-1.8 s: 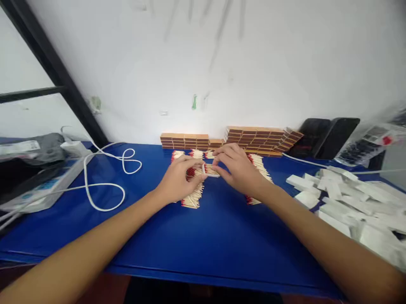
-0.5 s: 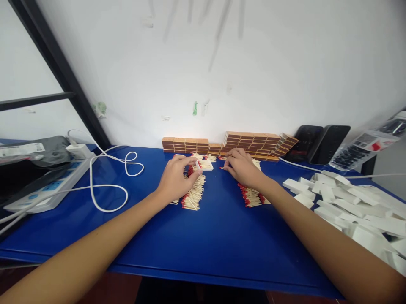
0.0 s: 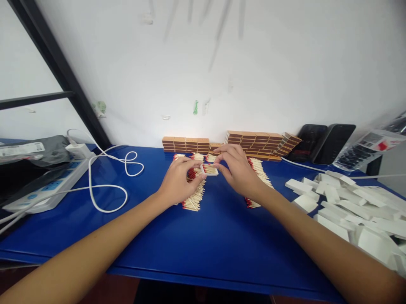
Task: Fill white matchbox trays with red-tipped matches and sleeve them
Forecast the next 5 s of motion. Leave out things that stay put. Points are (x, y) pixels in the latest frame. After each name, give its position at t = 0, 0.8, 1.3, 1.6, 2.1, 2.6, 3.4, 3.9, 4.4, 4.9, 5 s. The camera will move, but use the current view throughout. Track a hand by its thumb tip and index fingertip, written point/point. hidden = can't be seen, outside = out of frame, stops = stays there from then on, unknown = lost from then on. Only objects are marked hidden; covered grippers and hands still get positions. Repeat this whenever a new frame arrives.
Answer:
white matchbox tray with matches: (210, 170) (207, 166) (207, 167) (207, 167) (208, 168) (210, 171) (211, 172) (211, 172) (211, 173) (205, 163) (202, 160)
red-tipped match: hidden hidden hidden (222, 164) (216, 164) (211, 168) hidden hidden hidden hidden hidden
left hand: (204, 176)/(204, 165) (201, 172)/(201, 163) (203, 173)/(201, 164) (202, 172)/(201, 163) (202, 173)/(201, 163) (205, 176)/(204, 166) (205, 177)/(205, 166) (206, 177)/(206, 167) (207, 178)/(206, 167) (200, 169)/(199, 161) (198, 166)/(196, 159)
right hand: (217, 164)/(213, 165) (229, 162)/(227, 160) (228, 162)/(226, 159) (227, 163)/(228, 164) (222, 163)/(220, 166) (216, 171)/(215, 174) (215, 171)/(214, 174) (214, 172)/(217, 175) (214, 171)/(216, 173) (218, 165)/(212, 161) (217, 165)/(211, 162)

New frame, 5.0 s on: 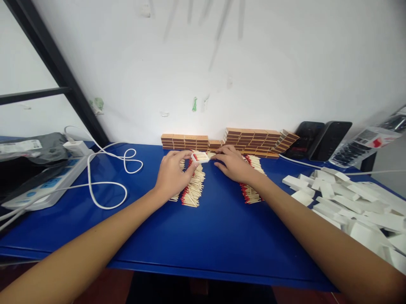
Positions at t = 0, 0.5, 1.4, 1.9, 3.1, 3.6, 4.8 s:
white matchbox tray with matches: (200, 157) (200, 157) (209, 168) (208, 166) (203, 161) stops
left hand: (197, 163)/(195, 156) (196, 163)/(195, 156) (205, 173)/(204, 163) (204, 172)/(203, 162) (199, 166)/(198, 159) stops
right hand: (215, 162)/(210, 159) (216, 163)/(217, 166) (213, 165)/(213, 165) (213, 168)/(213, 170) (224, 162)/(224, 163) (226, 162)/(228, 166) (221, 163)/(222, 164)

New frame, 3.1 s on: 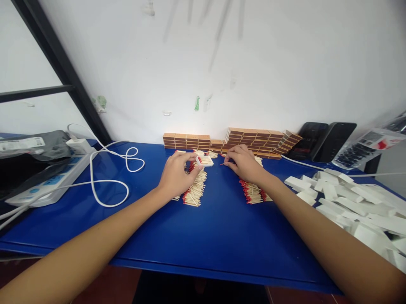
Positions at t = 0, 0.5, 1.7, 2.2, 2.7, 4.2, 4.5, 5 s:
right hand: (225, 162)/(226, 163) (228, 163)/(229, 166) (222, 163)/(223, 164) (223, 165)/(225, 165) (223, 161)/(224, 164) (228, 147)/(229, 149) (217, 146)/(220, 142) (216, 143)/(216, 143)

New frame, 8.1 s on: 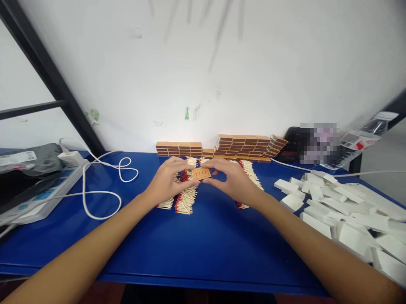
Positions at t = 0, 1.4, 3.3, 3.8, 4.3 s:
orange matchbox sleeve: (201, 174) (160, 141) stops
left hand: (199, 183)/(197, 170) (160, 145)/(155, 140) (178, 163)/(179, 162) (179, 165)/(180, 165) (180, 166)/(181, 168)
right hand: (204, 180)/(198, 168) (218, 164)/(218, 168) unknown

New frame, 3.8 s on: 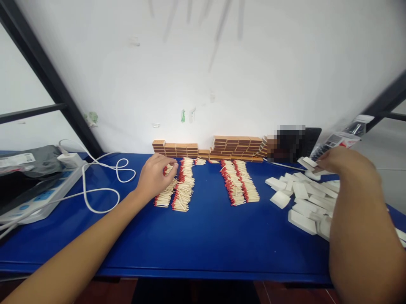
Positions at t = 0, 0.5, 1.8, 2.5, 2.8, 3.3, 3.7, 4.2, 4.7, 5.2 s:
empty white matchbox tray: hidden (304, 164) (210, 191) (208, 191) (206, 194) stops
empty white matchbox tray: hidden hidden (278, 171) (258, 170) stops
small stack of orange matchbox sleeves: (219, 146) (219, 146) (219, 146) (219, 146) (219, 146) (219, 146) (219, 143) (217, 144) (216, 145) (211, 148)
left hand: (175, 165)/(177, 165) (176, 166)/(178, 168) (195, 193)/(200, 178) (202, 203)/(205, 197) (199, 200)/(201, 195) (199, 200)/(202, 194) (199, 200)/(202, 194) (199, 200)/(204, 190) stops

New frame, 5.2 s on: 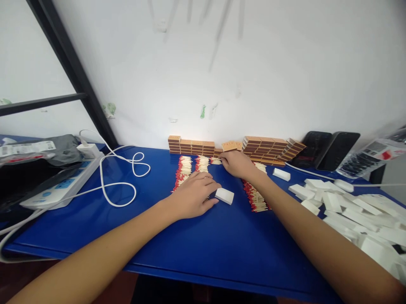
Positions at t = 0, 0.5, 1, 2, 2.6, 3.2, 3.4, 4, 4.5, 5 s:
orange matchbox sleeve: (218, 150) (220, 152) (215, 167) stops
small stack of orange matchbox sleeves: (232, 146) (237, 147) (236, 148) (236, 151) (234, 152) (229, 158) (232, 158) stops
right hand: (224, 158)/(221, 162) (228, 162)/(225, 163) (227, 162)/(222, 159) (221, 161)/(219, 163) (223, 161)/(223, 163) (225, 154)/(223, 153) (229, 150)/(227, 147) (224, 151)/(225, 150) (225, 151)/(224, 150) (231, 153)/(233, 152)

